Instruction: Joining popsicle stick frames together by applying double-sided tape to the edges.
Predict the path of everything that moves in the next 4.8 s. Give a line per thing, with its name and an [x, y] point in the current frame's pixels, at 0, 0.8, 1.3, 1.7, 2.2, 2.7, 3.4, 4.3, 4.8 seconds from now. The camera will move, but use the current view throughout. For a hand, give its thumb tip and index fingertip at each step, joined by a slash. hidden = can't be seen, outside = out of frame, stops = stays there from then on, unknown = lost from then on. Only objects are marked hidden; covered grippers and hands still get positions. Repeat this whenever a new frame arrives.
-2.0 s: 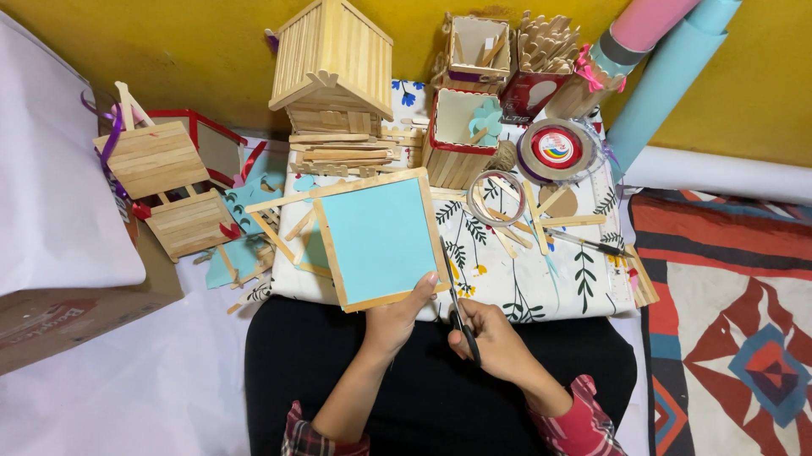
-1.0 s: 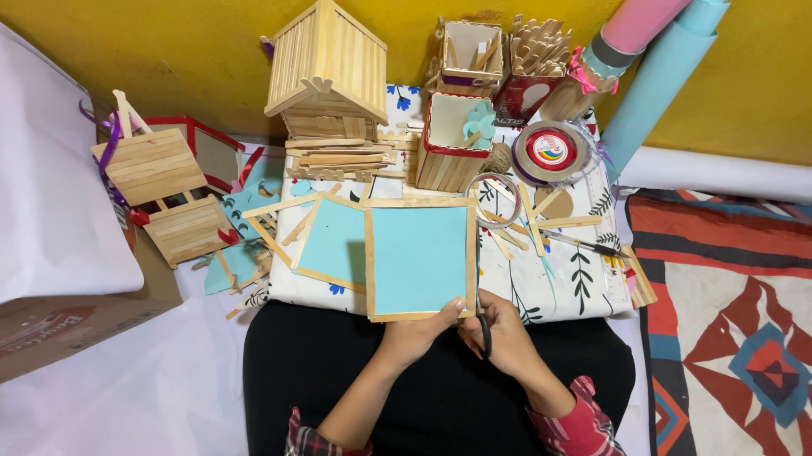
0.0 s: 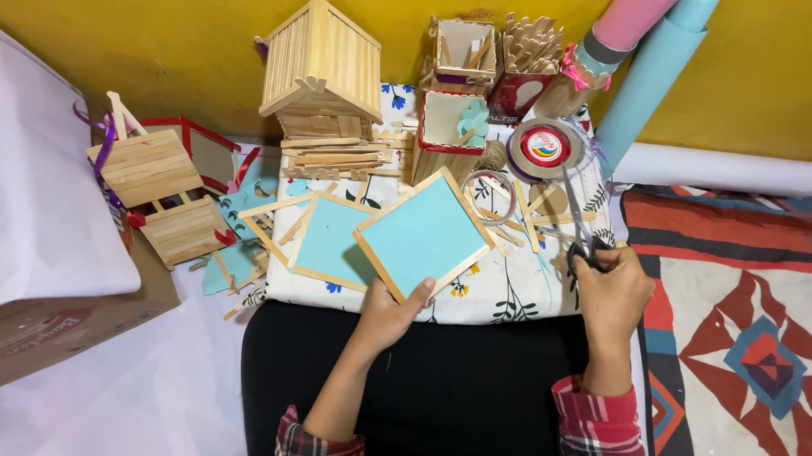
square popsicle stick frame with blue paper: [424, 236] [507, 267] [459, 268] [461, 261] stops
black-handled scissors: [581, 236] [566, 243] stops
white double-sided tape roll: [488, 198] [488, 198] [488, 198] [488, 198] [488, 198] [488, 198] [510, 210] [428, 273] [428, 245]
left hand: [434, 281]/[429, 299] [422, 316]/[422, 277] [395, 292]/[389, 271] [394, 284]/[389, 266] [399, 291]/[389, 261] [419, 290]/[410, 260] [418, 277]/[409, 250] [436, 274]/[435, 269] [453, 281]/[446, 257]
right hand: [580, 264]/[598, 259] [548, 251]/[543, 238] [496, 250]/[499, 238] [506, 239]/[498, 227] [500, 236]/[496, 229] [497, 236]/[497, 228] [547, 215]/[535, 223] [453, 269]/[446, 253] [449, 268]/[455, 249]

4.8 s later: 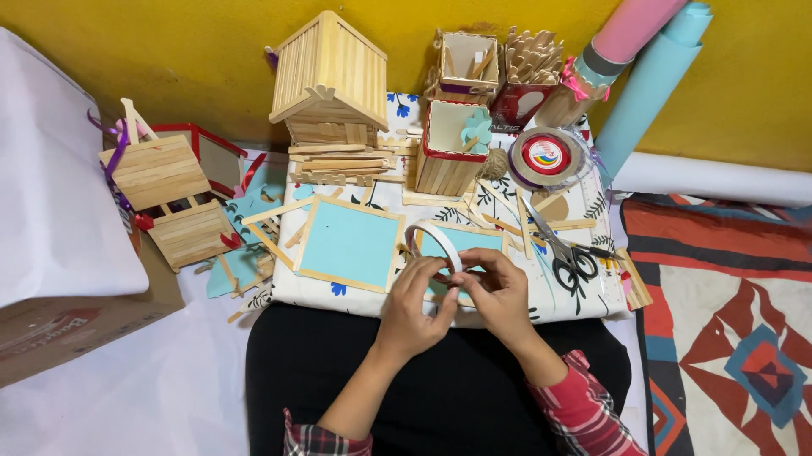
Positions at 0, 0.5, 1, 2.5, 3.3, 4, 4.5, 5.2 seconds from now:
black-handled scissors: [560, 247] [560, 247] [563, 251] [515, 287] [544, 262] [576, 248] stops
white double-sided tape roll: [434, 251] [436, 255] [444, 260] [445, 266] [451, 270] [492, 293] [550, 237] [553, 233]
left hand: [457, 287]/[451, 264] [454, 284]/[459, 272] [445, 283]/[440, 253] [448, 296]/[448, 265] [449, 296]/[444, 261] [459, 294]/[457, 255] [459, 299]/[460, 255] [448, 284]/[442, 235]
right hand: [453, 274]/[459, 256] [458, 273]/[460, 270] [572, 279]/[575, 265] [542, 309]/[540, 280] [562, 286]/[566, 267] [518, 281]/[505, 275] [509, 255]/[518, 233] [485, 267]/[484, 265]

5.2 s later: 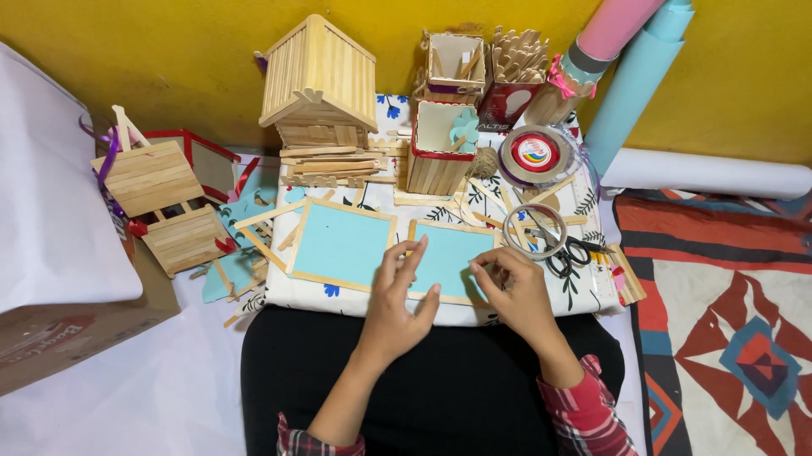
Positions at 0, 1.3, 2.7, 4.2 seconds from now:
square popsicle stick frame with blue paper: [453, 262] [466, 251] [506, 241] [506, 241]
left hand: [437, 285]/[431, 237] [422, 277]/[411, 250] [423, 275]/[424, 267] [420, 282]/[423, 278]
right hand: [475, 267]/[474, 265] [534, 267]/[517, 238] [445, 275]/[442, 276] [443, 273]/[446, 274]

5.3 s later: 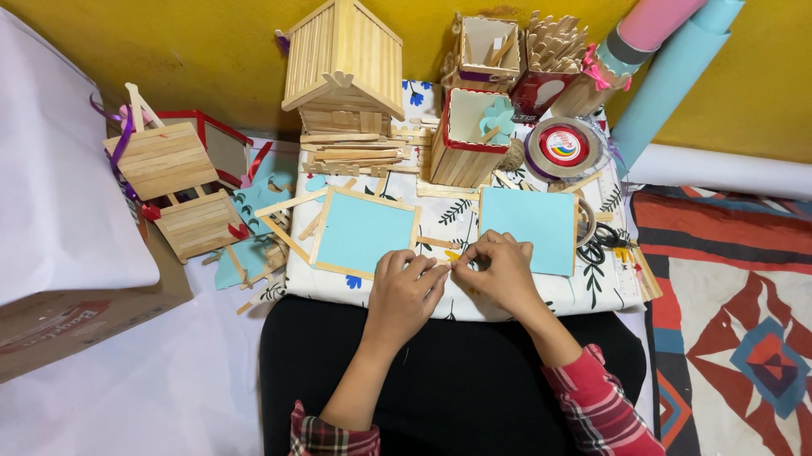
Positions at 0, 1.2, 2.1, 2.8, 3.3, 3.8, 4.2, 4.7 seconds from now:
square popsicle stick frame with blue paper: [529, 232] [529, 232] [536, 225] [569, 158] stops
white double-sided tape roll: [575, 222] [575, 222] hidden [546, 223] [486, 254] [462, 258] [465, 258] [468, 265]
left hand: [443, 272]/[445, 270] [446, 275]/[447, 266] [437, 278]/[444, 275] [435, 278]/[444, 273] [481, 282]/[482, 261] [484, 288]/[483, 282] [483, 288]/[484, 280] [479, 291]/[476, 255]
right hand: [456, 265]/[463, 268] [487, 259]/[480, 272] [581, 228]/[597, 211] [541, 250]/[544, 245] [503, 276]/[503, 273] [485, 273]/[481, 249] [485, 269]/[480, 255] [552, 250]/[556, 215]

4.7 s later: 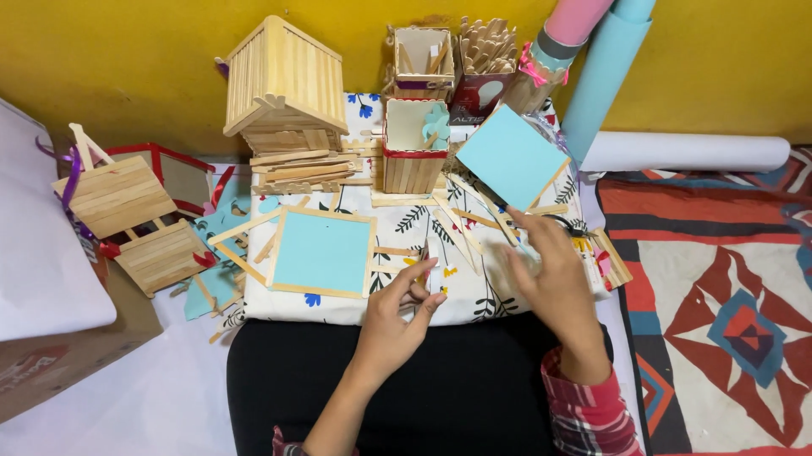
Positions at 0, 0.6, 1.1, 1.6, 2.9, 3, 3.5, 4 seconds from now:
black-handled scissors: [539, 223] [551, 228] [541, 243] [544, 282] [532, 241] stops
white double-sided tape roll: [422, 271] [454, 266] [472, 270] [453, 273] [479, 281] [484, 280] [492, 266] [508, 248]
left hand: [440, 295]/[434, 260] [466, 290]/[466, 264] [470, 280]/[473, 259] [455, 280]/[457, 259] [454, 283]/[455, 249] [455, 281]/[456, 248] [447, 270]/[449, 242] [475, 309]/[473, 256]
right hand: [508, 248]/[507, 213] [546, 246]/[553, 236] [538, 275]/[542, 261] [544, 322]/[545, 285] [542, 257]/[542, 246] [519, 269]/[516, 246] [516, 252]/[511, 240] [465, 265]/[470, 259]

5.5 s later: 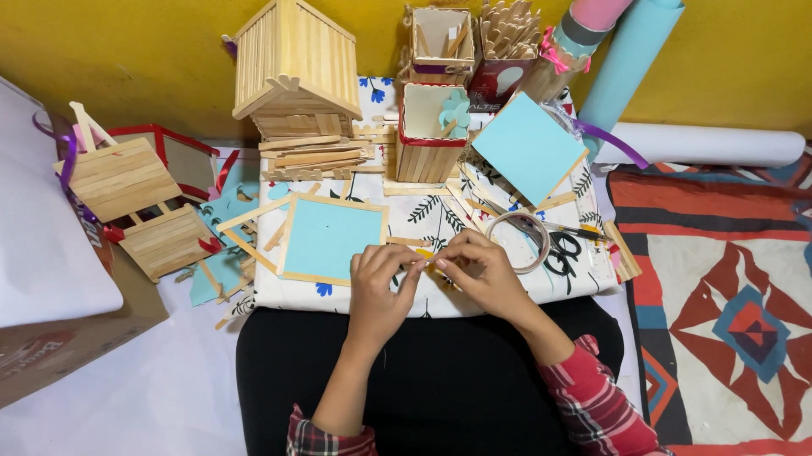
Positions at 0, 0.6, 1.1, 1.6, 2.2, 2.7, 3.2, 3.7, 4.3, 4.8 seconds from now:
left hand: [424, 261]/[424, 260] [422, 267]/[422, 268] [416, 260]/[412, 242] [414, 259]/[416, 247] [415, 261]/[416, 250] [414, 263]/[420, 250] [415, 261]/[414, 249] [415, 280]/[418, 278] [422, 274]/[428, 267] [424, 272]/[429, 270]
right hand: [438, 265]/[434, 260] [434, 266]/[431, 259] [441, 244]/[442, 243] [434, 242]/[439, 243] [435, 242]/[439, 243] [431, 246]/[436, 243] [422, 247]/[442, 237] [423, 275]/[423, 267] [438, 269]/[437, 259] [432, 274]/[432, 264]

